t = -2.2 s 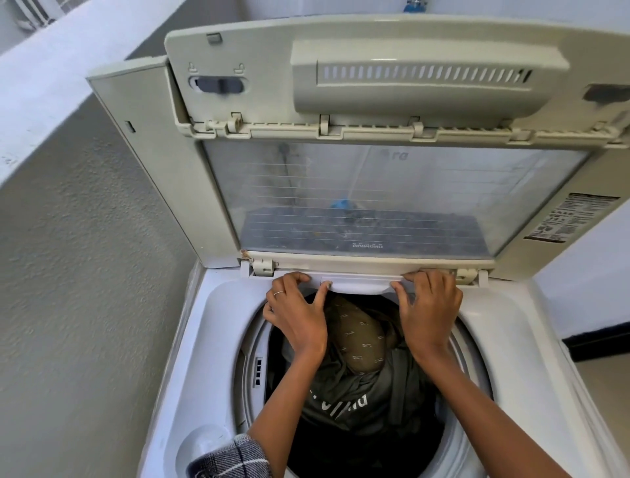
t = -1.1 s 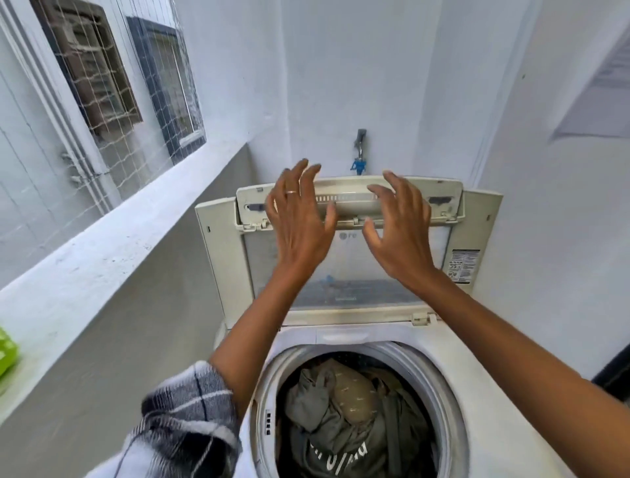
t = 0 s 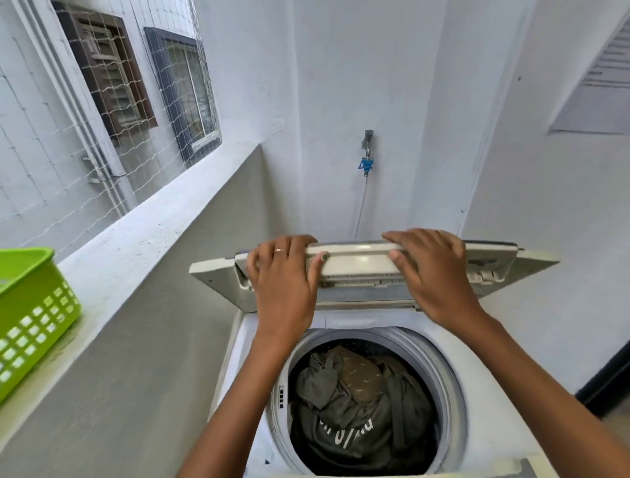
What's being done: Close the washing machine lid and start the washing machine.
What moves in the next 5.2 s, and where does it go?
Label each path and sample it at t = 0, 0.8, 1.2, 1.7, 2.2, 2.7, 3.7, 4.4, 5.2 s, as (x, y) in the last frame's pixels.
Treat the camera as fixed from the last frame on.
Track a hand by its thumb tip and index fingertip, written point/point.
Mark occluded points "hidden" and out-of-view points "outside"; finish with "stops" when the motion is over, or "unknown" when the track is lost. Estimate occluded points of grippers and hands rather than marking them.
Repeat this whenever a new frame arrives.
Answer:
washing machine lid with glass window: (359, 276) (369, 365) (367, 374) stops
left hand: (318, 252)/(311, 244) outside/(332, 453) (335, 474)/(332, 465) outside/(337, 452) outside/(360, 460) outside/(356, 459) outside/(357, 457) outside/(358, 459) outside
right hand: (391, 249)/(381, 237) (394, 456)/(395, 449) (392, 475)/(388, 440) outside/(443, 440) outside outside outside outside outside

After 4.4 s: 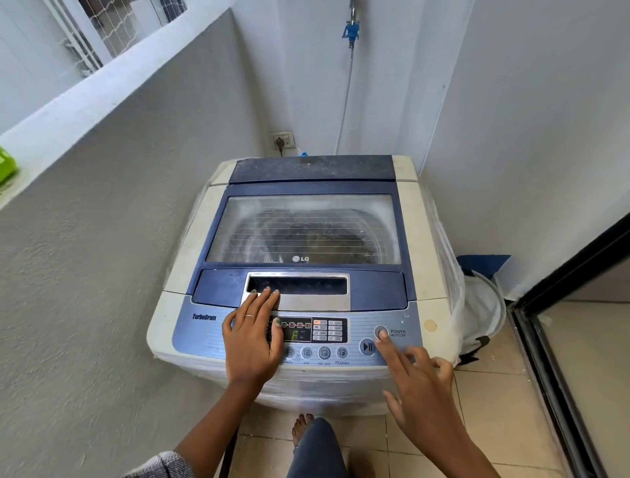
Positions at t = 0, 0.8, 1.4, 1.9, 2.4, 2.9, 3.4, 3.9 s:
left hand: (276, 320)/(277, 296) (220, 310)/(234, 305) (231, 316)/(237, 297) stops
right hand: (383, 417)/(382, 338) (377, 417)/(377, 349) (367, 417)/(366, 359) (367, 425)/(364, 359) (369, 426)/(366, 360) (362, 411)/(370, 365) (342, 399)/(359, 356) (354, 424)/(365, 364)

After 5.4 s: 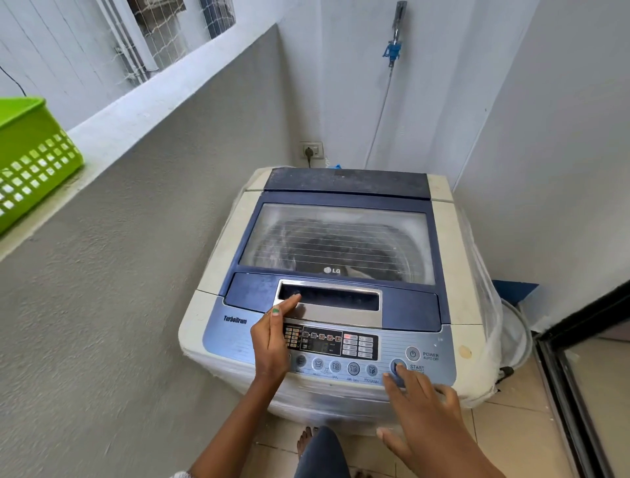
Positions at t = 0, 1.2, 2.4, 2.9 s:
left hand: (277, 306)/(298, 296) (274, 309)/(298, 301) (283, 313)/(305, 306) (318, 341)/(317, 311)
right hand: (377, 434)/(382, 390) (361, 328)/(349, 307) (353, 335)/(340, 313) (369, 357)/(361, 324)

